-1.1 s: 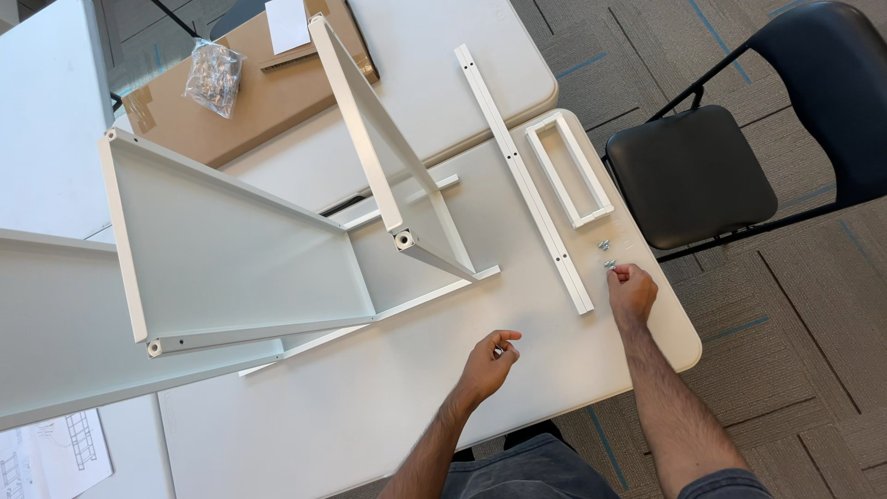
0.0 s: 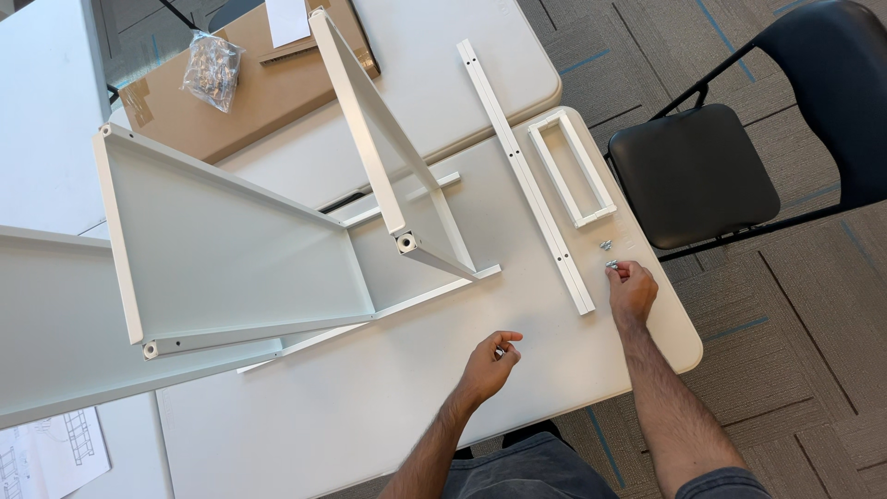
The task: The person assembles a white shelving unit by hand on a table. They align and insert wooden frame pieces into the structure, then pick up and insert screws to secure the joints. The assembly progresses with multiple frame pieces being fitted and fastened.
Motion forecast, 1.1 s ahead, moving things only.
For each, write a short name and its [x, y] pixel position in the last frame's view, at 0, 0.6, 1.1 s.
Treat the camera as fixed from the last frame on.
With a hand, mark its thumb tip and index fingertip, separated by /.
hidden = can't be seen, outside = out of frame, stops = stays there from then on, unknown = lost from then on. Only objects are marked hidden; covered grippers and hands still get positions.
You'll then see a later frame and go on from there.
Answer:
small silver screw: [615, 266] [616, 273] [533, 325]
left hand: [516, 356]/[521, 341] [503, 346]/[524, 327] [526, 327]/[537, 316]
right hand: [608, 270]/[616, 266] [609, 279]/[619, 271] [534, 339]/[530, 332]

